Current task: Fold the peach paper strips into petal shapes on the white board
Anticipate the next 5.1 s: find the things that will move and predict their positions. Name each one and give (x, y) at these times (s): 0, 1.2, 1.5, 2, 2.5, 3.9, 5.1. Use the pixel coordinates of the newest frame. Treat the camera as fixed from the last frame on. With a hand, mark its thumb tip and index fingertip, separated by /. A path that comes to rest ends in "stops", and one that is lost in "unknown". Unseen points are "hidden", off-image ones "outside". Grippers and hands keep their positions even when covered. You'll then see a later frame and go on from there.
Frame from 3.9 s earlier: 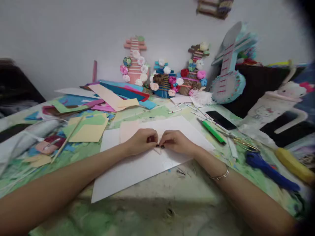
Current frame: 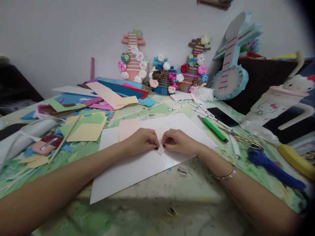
peach crepe paper strip: (161, 145) (157, 138) stops
left hand: (157, 147)/(160, 149) (149, 156)/(163, 153) (151, 153)/(164, 153) (157, 160)/(166, 151) (154, 172)/(166, 159) (158, 182)/(168, 152) (151, 180)/(163, 154)
right hand: (168, 146)/(165, 147) (166, 146)/(163, 145) (167, 146)/(164, 144) (166, 145)/(164, 144) (166, 146)/(163, 144) (174, 142)/(169, 137) (171, 142)/(168, 138)

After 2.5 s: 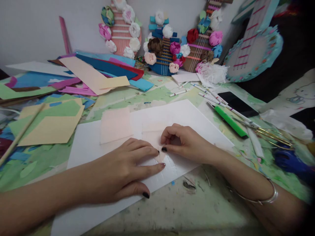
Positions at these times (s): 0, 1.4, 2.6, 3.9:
left hand: (150, 193)/(167, 170) (156, 210)/(169, 161) (144, 210)/(163, 166) (120, 175)/(150, 152)
right hand: (167, 147)/(163, 145) (177, 142)/(171, 135) (173, 142)/(169, 136) (170, 162)/(162, 166)

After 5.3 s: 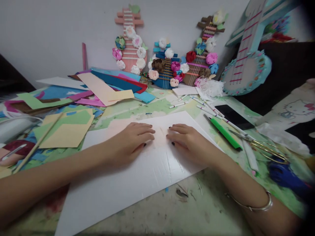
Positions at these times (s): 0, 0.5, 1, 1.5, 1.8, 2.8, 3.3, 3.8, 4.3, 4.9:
peach crepe paper strip: (159, 137) (150, 133) (154, 149) (153, 158) (150, 159) (156, 141) (152, 141) (152, 143) (153, 150) (153, 149)
left hand: (146, 145)/(157, 143) (148, 141)/(149, 143) (142, 150)/(148, 153) (146, 162)/(147, 160) (144, 160)/(146, 159) (148, 144)/(151, 147) (145, 148)/(151, 151) (145, 145)/(150, 153) (149, 148)/(151, 145) (149, 150)/(150, 146)
right hand: (175, 142)/(167, 142) (165, 147)/(152, 139) (163, 148)/(155, 155) (163, 166)/(153, 148) (161, 169)/(153, 159) (168, 147)/(161, 146) (162, 145)/(153, 148) (162, 147)/(155, 148) (162, 148)/(155, 144) (163, 148)/(154, 144)

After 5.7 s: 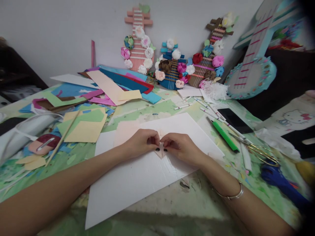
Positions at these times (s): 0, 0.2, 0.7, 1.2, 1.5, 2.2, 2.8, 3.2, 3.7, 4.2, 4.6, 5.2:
peach crepe paper strip: (161, 147) (161, 147) (160, 146) (159, 145) (160, 146) (157, 142) (158, 141) (157, 142) (157, 141) (157, 141) (159, 143) (163, 142)
left hand: (158, 147)/(158, 146) (156, 146)/(158, 148) (154, 146)/(158, 147) (154, 145)/(157, 148) (156, 148)/(159, 152) (150, 172)/(163, 159) (153, 176)/(162, 156) (152, 176)/(162, 155) (156, 184)/(166, 156) (155, 186)/(167, 156) (157, 186)/(167, 156) (161, 185)/(168, 156)
right hand: (169, 147)/(161, 145) (169, 147)/(161, 145) (169, 147)/(161, 146) (168, 147)/(159, 152) (169, 147)/(160, 152) (168, 147)/(160, 152) (168, 147)/(163, 144) (169, 147)/(163, 146) (169, 147)/(163, 146) (169, 147)/(162, 146) (170, 151)/(161, 141) (175, 145)/(167, 134)

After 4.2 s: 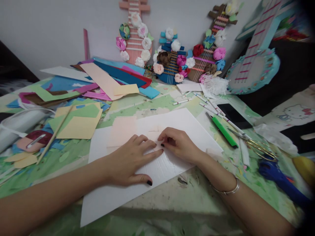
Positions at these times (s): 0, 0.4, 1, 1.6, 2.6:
peach crepe paper strip: (155, 137) (157, 139) (161, 138) stops
left hand: (153, 183)/(164, 152) (154, 182)/(165, 152) (158, 182)/(166, 152) (153, 177)/(159, 157) (154, 142)/(154, 144)
right hand: (167, 143)/(160, 143) (168, 147)/(158, 137) (173, 142)/(165, 130) (173, 141)/(165, 131) (171, 156)/(163, 162)

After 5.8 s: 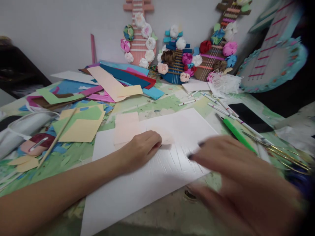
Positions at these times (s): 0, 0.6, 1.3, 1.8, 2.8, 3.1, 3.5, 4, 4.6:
left hand: (158, 143)/(159, 148) (153, 143)/(155, 140) (151, 142)/(155, 146) (150, 142)/(152, 145) (153, 142)/(152, 145) (152, 143)/(152, 145) (153, 142)/(152, 146) (153, 141)/(152, 146) (153, 144)/(159, 147)
right hand: (181, 172)/(174, 157) (178, 137)/(175, 137) (178, 140)/(173, 143) (176, 141)/(176, 142) (175, 140)/(176, 142) (174, 140)/(175, 142) (174, 140)/(176, 142) (175, 140)/(175, 142) (175, 141)/(169, 142)

